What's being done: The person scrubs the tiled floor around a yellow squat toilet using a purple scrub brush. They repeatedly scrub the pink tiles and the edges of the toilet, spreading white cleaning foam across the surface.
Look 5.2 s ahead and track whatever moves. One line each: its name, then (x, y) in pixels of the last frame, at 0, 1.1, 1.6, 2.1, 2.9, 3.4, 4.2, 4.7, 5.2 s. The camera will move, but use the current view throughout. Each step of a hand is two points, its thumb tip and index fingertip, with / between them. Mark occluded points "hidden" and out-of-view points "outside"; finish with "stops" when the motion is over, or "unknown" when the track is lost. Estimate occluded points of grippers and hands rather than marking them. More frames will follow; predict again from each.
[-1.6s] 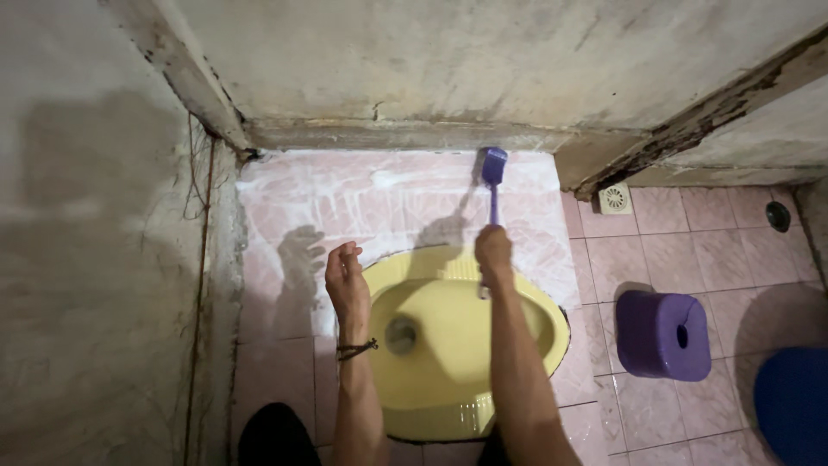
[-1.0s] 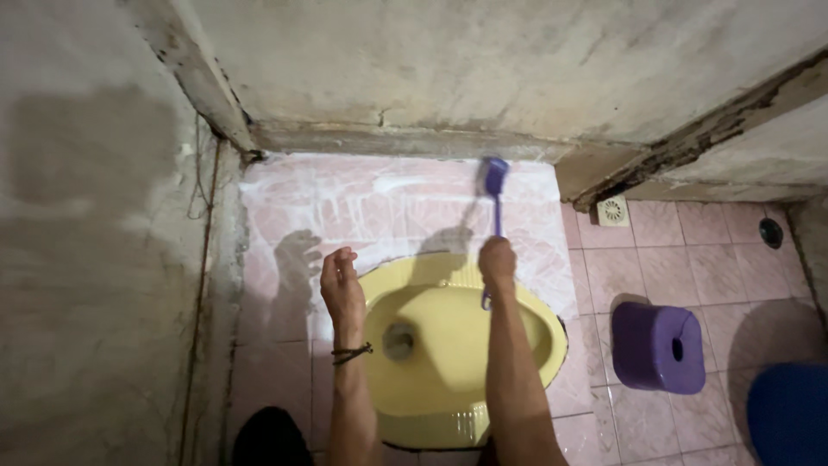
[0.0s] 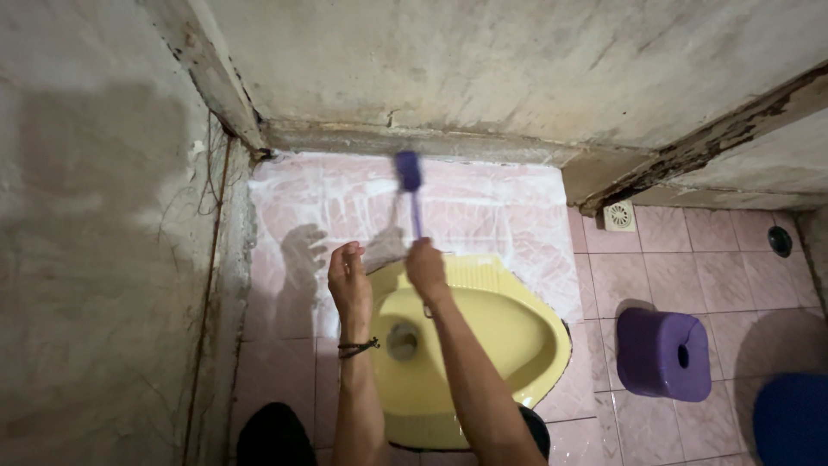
purple long-handled scrub brush: (417, 215) (499, 224) (477, 245) (457, 256) (466, 233) (475, 258) (395, 274) (433, 279) (523, 284)
left hand: (349, 245)/(357, 245) (349, 249)/(356, 248) (341, 248)/(348, 244) (341, 244)/(349, 243) (343, 248)/(350, 245) (342, 247)/(351, 245) (333, 250)/(342, 246) (341, 249)/(350, 246) (360, 246)/(367, 245)
right hand: (416, 245)/(420, 247) (491, 244)/(490, 254) (477, 279)/(478, 289) (461, 289)/(465, 300) (463, 262)/(464, 263) (466, 289)/(471, 298) (410, 316)/(415, 319) (440, 320)/(447, 325) (519, 315)/(512, 330)

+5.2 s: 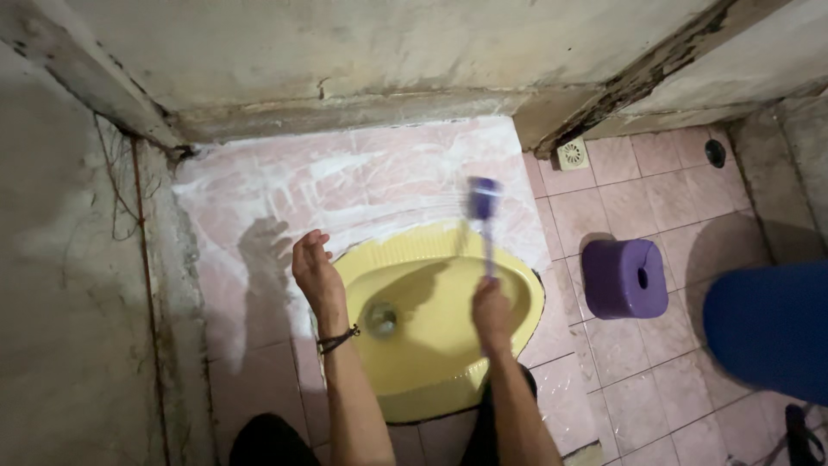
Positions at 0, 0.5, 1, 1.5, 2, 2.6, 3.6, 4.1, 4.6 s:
purple long-handled scrub brush: (488, 246) (523, 269) (500, 270) (514, 275) (525, 281) (492, 250) (380, 242) (332, 255) (284, 218)
left hand: (312, 234)/(320, 231) (351, 226)/(359, 223) (383, 229)/(389, 228) (399, 231)/(404, 228) (383, 231)/(388, 230) (363, 236)/(369, 233) (319, 249)/(327, 244) (221, 283)/(238, 274) (124, 351)/(154, 335)
right hand: (487, 278)/(482, 293) (506, 297)/(494, 312) (495, 304)/(491, 314) (502, 310)/(498, 318) (511, 306)/(501, 319) (483, 279)/(480, 290) (404, 276)/(410, 281) (365, 297)/(378, 285) (320, 246)/(334, 240)

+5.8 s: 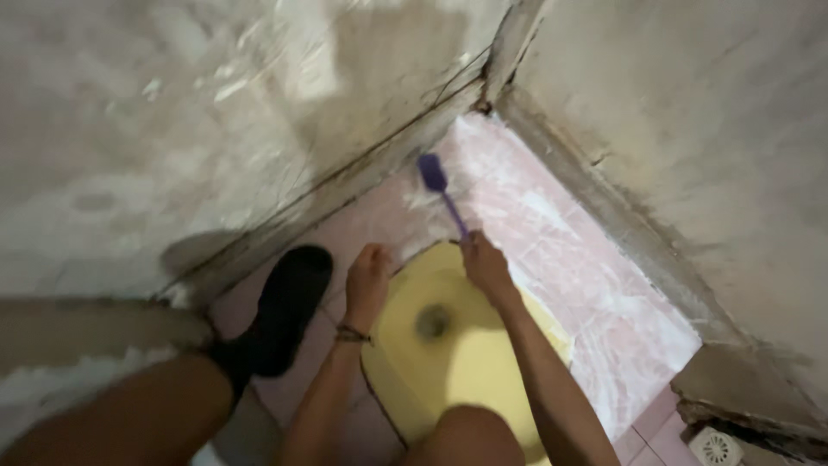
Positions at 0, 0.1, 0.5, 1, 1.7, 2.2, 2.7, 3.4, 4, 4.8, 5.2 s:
purple long-handled scrub brush: (453, 211) (459, 209) (484, 208) (477, 193) (389, 254) (384, 243) (393, 220) (408, 200) (377, 219) (373, 239) (395, 260)
left hand: (383, 248)/(388, 256) (378, 253)/(380, 258) (375, 227)/(378, 235) (371, 253)/(383, 259) (297, 248)/(310, 245) (294, 253)/(305, 254) (301, 255)/(315, 258) (300, 259)/(314, 259) (284, 254)/(296, 251) stops
right hand: (463, 238)/(467, 239) (467, 233)/(471, 233) (496, 232)/(504, 233) (489, 215)/(503, 222) (385, 299)/(394, 302) (370, 286)/(379, 298) (379, 260)/(388, 270) (391, 233)/(395, 249) (358, 253)/(356, 264) (354, 285)/(364, 290) (380, 306)/(390, 317)

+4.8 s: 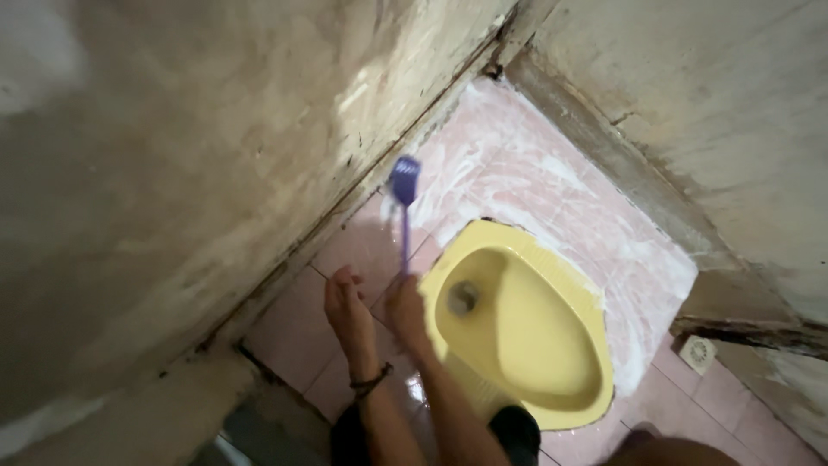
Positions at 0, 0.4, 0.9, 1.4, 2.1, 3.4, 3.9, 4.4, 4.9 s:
purple long-handled scrub brush: (405, 234) (430, 252) (443, 272) (453, 273) (502, 238) (483, 238) (488, 243) (484, 234) (473, 240)
left hand: (343, 275)/(353, 268) (343, 276)/(352, 268) (356, 270)/(364, 263) (367, 269)/(374, 264) (391, 266)/(398, 263) (437, 263)/(437, 257) (437, 263)/(438, 260) (441, 263)/(441, 260) (465, 275)/(466, 285)
right hand: (395, 283)/(404, 286) (424, 300)/(433, 308) (436, 324)/(442, 328) (446, 321)/(455, 325) (486, 277)/(487, 280) (478, 290)/(479, 295) (483, 291)/(486, 286) (475, 277)/(482, 279) (465, 288)/(468, 288)

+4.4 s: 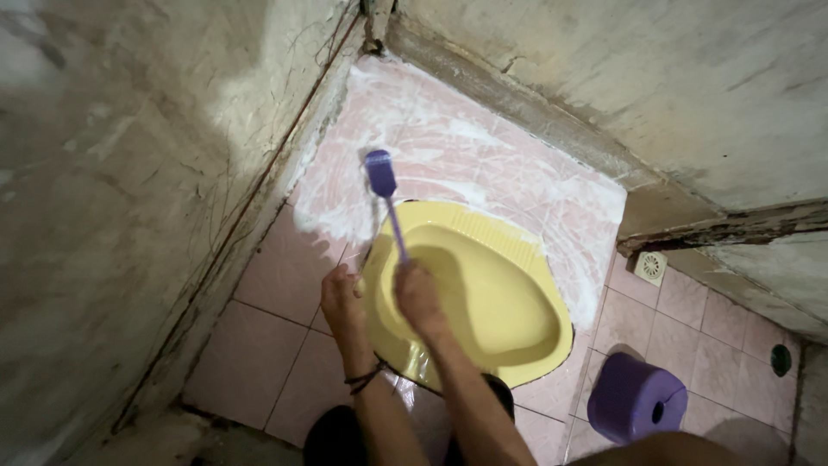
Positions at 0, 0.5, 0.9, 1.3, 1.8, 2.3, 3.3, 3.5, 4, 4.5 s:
purple long-handled scrub brush: (395, 224) (387, 233) (355, 226) (379, 216) (365, 232) (356, 236) (345, 235) (335, 224) (334, 229) (339, 235)
left hand: (343, 274)/(347, 268) (387, 270)/(394, 279) (360, 258)/(359, 267) (385, 249)/(377, 251) (376, 265)/(366, 270) (372, 269)/(362, 274) (370, 260)/(365, 268) (357, 251)/(369, 259) (340, 244)/(354, 252) (299, 272)/(306, 265)
right hand: (397, 270)/(406, 269) (391, 283)/(396, 281) (395, 292)/(405, 273) (419, 280)/(427, 269) (419, 279)/(423, 269) (416, 278)/(418, 271) (393, 262)/(398, 256) (382, 264)/(386, 266) (367, 267)/(370, 261) (371, 275)/(376, 271)

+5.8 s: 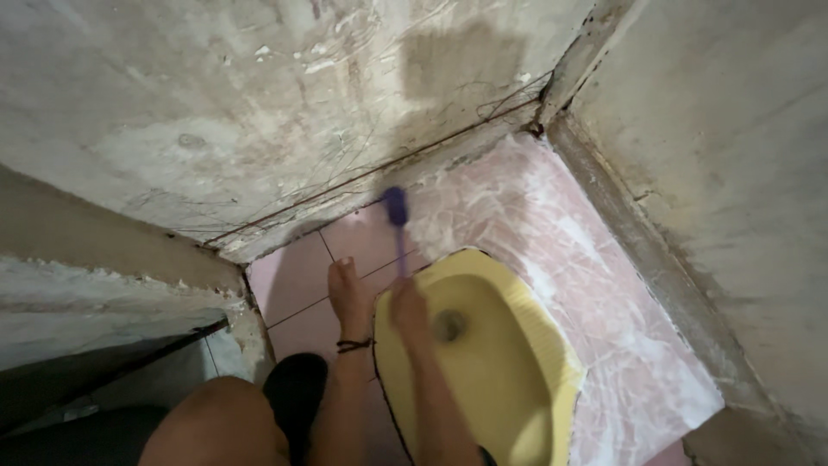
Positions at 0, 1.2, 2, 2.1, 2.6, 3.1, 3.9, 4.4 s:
purple long-handled scrub brush: (400, 249) (424, 242) (395, 254) (379, 265) (373, 271) (390, 265) (428, 237) (431, 240)
left hand: (347, 260)/(356, 265) (325, 259)/(336, 256) (329, 255)/(343, 260) (329, 257)/(342, 259) (332, 261)/(344, 263) (334, 261)/(346, 263) (351, 271)/(361, 275) (350, 270)/(360, 276)
right hand: (399, 283)/(403, 290) (423, 276)/(431, 289) (384, 285)/(389, 299) (372, 295)/(381, 306) (362, 313)/(368, 325) (377, 305)/(384, 318) (419, 274)/(418, 295) (420, 278)/(422, 296)

